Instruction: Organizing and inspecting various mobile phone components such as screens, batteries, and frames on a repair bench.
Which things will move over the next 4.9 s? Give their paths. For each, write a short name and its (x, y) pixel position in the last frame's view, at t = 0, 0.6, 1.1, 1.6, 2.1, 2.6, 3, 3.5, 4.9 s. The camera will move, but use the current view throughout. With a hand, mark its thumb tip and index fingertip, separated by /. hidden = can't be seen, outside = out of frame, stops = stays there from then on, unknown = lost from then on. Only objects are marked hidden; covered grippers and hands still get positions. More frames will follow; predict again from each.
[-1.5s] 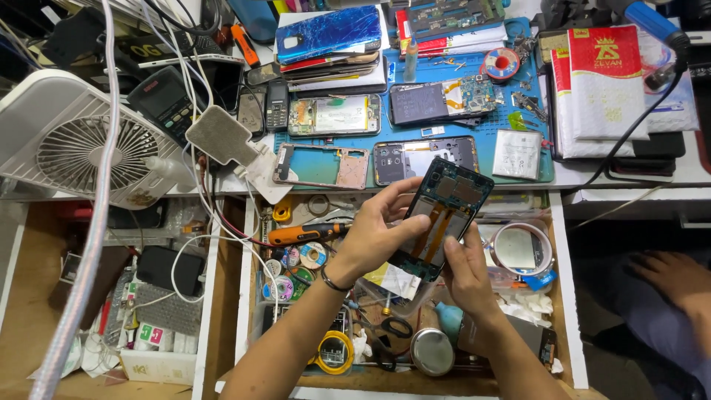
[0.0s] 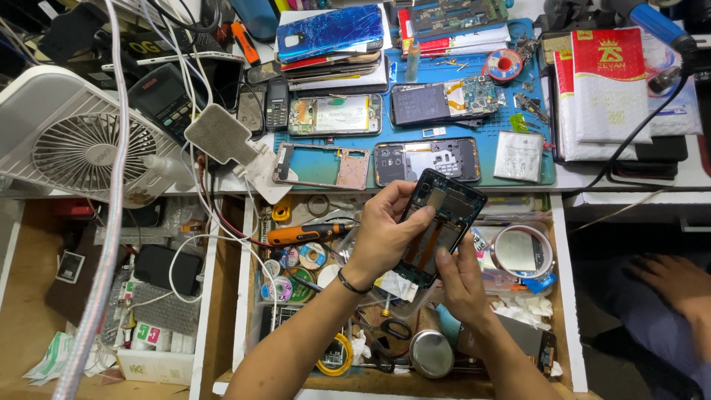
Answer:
left hand: (435, 208)/(430, 190) (442, 208)/(442, 193) (445, 203)/(441, 194) (448, 212)/(440, 174) (446, 209)/(443, 177) (451, 208)/(447, 180) (449, 209)/(446, 180) (448, 212)/(446, 181) (451, 210)/(447, 187)

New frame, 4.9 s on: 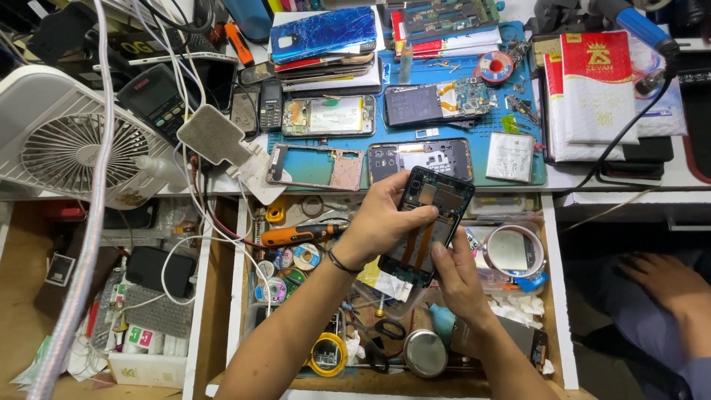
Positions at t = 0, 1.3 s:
opened black smartphone with orange flex cables: (427, 226) (474, 202)
left hand: (443, 209)/(439, 187) (431, 247)/(420, 218)
right hand: (435, 239)/(425, 222) (482, 229)/(486, 200)

